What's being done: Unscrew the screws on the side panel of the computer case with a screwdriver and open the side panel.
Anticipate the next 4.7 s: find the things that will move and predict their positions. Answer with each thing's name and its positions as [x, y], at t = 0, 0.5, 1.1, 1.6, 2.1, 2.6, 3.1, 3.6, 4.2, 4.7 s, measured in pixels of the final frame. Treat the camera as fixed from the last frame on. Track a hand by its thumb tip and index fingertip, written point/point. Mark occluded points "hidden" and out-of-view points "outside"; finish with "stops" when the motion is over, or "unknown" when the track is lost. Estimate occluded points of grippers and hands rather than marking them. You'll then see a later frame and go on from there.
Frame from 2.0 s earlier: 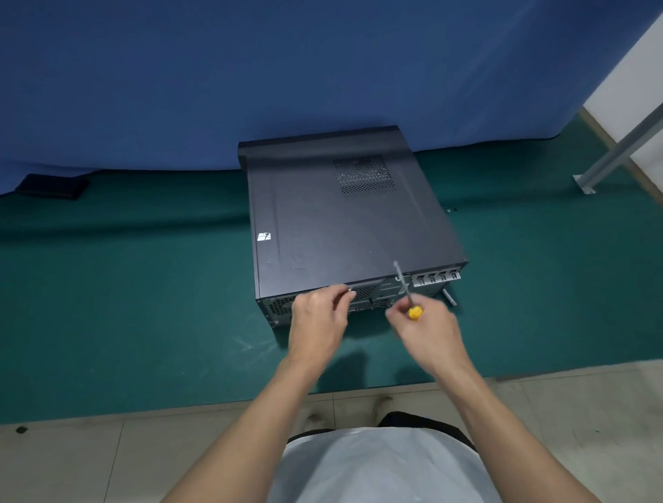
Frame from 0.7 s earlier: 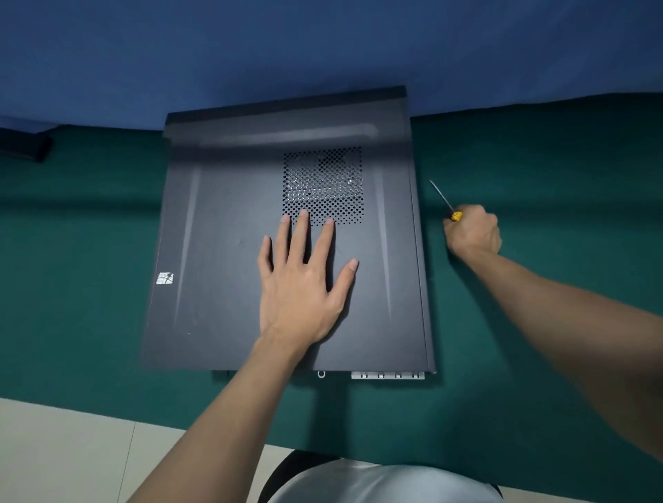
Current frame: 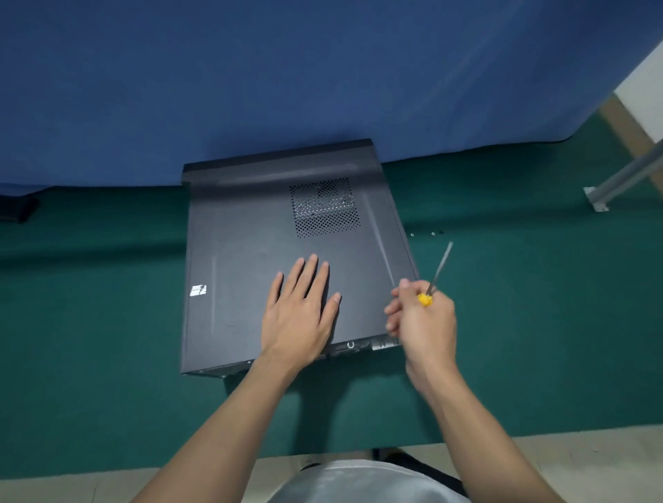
yellow-handled screwdriver: [428, 295] [340, 360] [342, 362] [340, 362] [341, 362] [363, 321] [600, 280] [658, 299] [590, 351] [568, 370]
dark gray computer side panel: [293, 254] [300, 247] [301, 250] [300, 250] [298, 252] [313, 232] [540, 190] [612, 240] [558, 274] [547, 278]
left hand: [335, 293]/[322, 260] [259, 355]/[248, 298] [230, 348]/[243, 303] [229, 357]/[246, 308] [239, 368]/[237, 315] [203, 329]/[222, 278] [433, 263]/[455, 232] [441, 286]/[409, 245] [433, 298]/[408, 245] [434, 299]/[408, 246]
right hand: [402, 284]/[394, 296] [306, 333]/[319, 355] [300, 337]/[315, 353] [298, 337]/[316, 350] [295, 331]/[316, 347] [317, 292]/[329, 274] [569, 240]/[570, 223] [634, 264]/[643, 260] [584, 326]/[569, 334] [560, 354]/[549, 361]

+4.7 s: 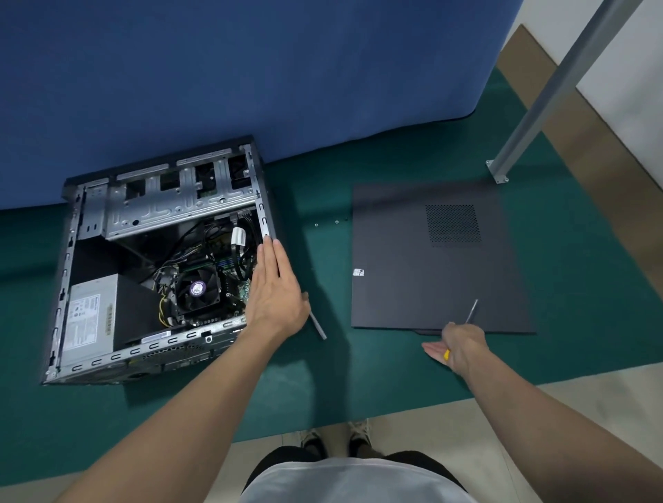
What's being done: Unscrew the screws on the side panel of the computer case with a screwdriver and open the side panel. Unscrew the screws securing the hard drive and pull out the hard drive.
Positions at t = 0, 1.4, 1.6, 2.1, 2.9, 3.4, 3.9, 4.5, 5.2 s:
yellow-handled screwdriver: [456, 342] [261, 160] [258, 156] [250, 151] [229, 160] [225, 155] [232, 154] stops
dark gray computer side panel: [435, 255] [393, 238] stops
left hand: [304, 287]/[269, 238] [230, 227]/[225, 197] [240, 225]/[230, 195] stops
right hand: [447, 327]/[441, 335] [251, 161]/[253, 164] [250, 155]/[255, 158] [244, 151]/[249, 157] [231, 149]/[237, 145] [223, 163]/[234, 155] [238, 149]/[234, 157] [239, 150]/[233, 154] [226, 159]/[240, 151]

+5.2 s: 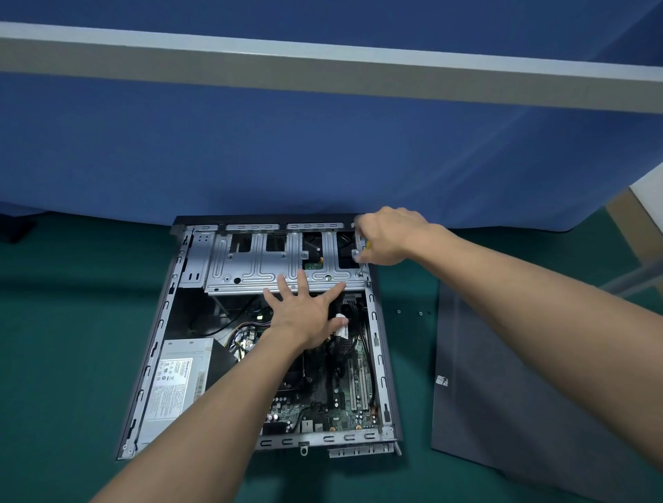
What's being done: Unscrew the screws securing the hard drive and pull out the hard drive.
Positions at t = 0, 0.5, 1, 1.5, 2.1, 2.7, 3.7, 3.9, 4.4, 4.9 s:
left hand: [347, 315]/[339, 276] [346, 315]/[339, 276] [346, 314]/[339, 276] [346, 316]/[339, 277] [346, 315]/[339, 277] [346, 315]/[339, 276] [345, 316]/[339, 277] [345, 316]/[339, 277] [352, 281]/[344, 272] [357, 271]/[351, 264]
right hand: [358, 248]/[375, 245] [356, 248]/[359, 244] [360, 249]/[358, 246] [363, 249]/[365, 244] [351, 239]/[382, 240] [362, 235]/[378, 240] [362, 242]/[362, 238] [348, 230]/[378, 235] [356, 234]/[371, 237] [383, 236]/[367, 245]

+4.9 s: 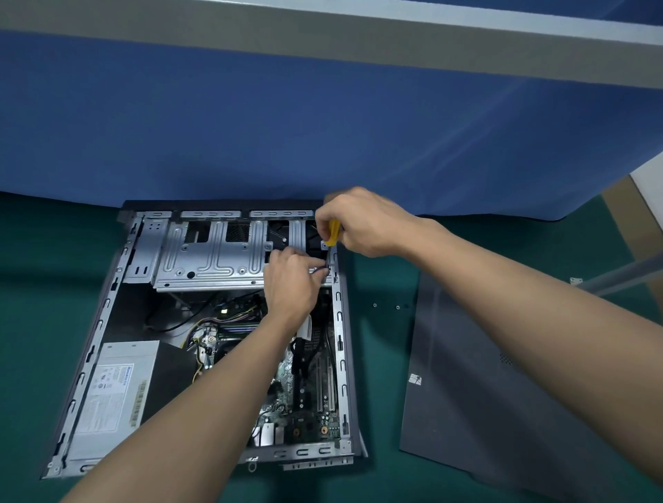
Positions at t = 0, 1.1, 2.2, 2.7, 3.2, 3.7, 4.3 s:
yellow-handled screwdriver: [333, 238] [422, 253] [378, 304] [379, 256] [287, 203] [264, 209] [264, 208]
small silver screw: [328, 268] [337, 255] hidden [395, 306] hidden hidden hidden
left hand: [325, 265]/[320, 256] [344, 257]/[344, 259] [289, 280]/[246, 253] [284, 282]/[249, 253] [265, 284]/[251, 265] [262, 283]/[249, 259] [264, 282]/[251, 266]
right hand: [349, 229]/[329, 239] [406, 226]/[410, 231] [370, 305]/[365, 306] [364, 248]/[366, 254] [283, 181]/[288, 173] [260, 195]/[262, 186] [259, 193]/[264, 187]

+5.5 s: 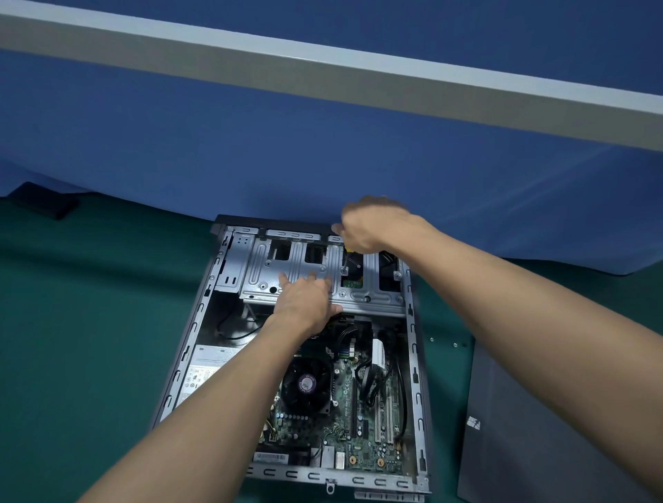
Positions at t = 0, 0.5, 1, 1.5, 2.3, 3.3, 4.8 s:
right hand: [342, 221]/[361, 231] [358, 232]/[364, 237] [349, 227]/[364, 234] [330, 229]/[365, 231] [357, 237]/[350, 240] [361, 235]/[349, 240] [357, 234]/[349, 235]

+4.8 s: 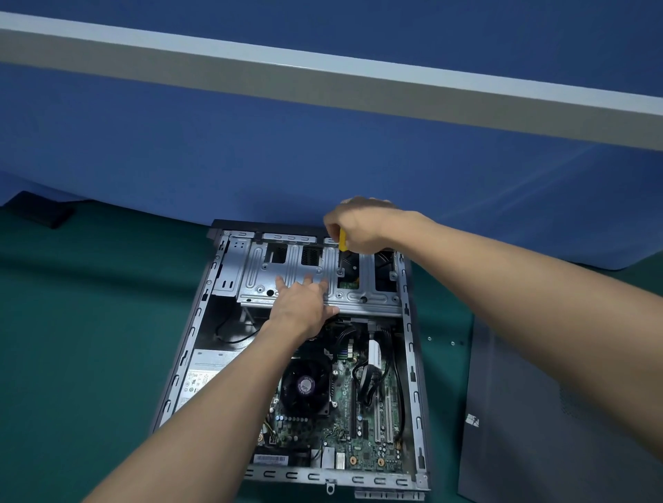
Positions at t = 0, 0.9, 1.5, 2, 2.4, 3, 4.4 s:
yellow-handled screwdriver: [343, 244] [346, 247] [347, 252] [350, 250] [351, 249] [358, 238] [419, 289]
small silver screw: [341, 271] [341, 272] [341, 273] [341, 272] [342, 271] [345, 270] [398, 281]
left hand: [338, 306]/[324, 278] [338, 306]/[324, 278] [337, 306]/[324, 278] [337, 307]/[324, 278] [336, 289]/[318, 289] [340, 271]/[338, 266] [396, 277]/[401, 291]
right hand: [351, 235]/[344, 237] [355, 238]/[352, 236] [329, 234]/[362, 236] [340, 229]/[361, 234] [337, 230]/[367, 234] [367, 233]/[353, 232] [416, 295]/[416, 294]

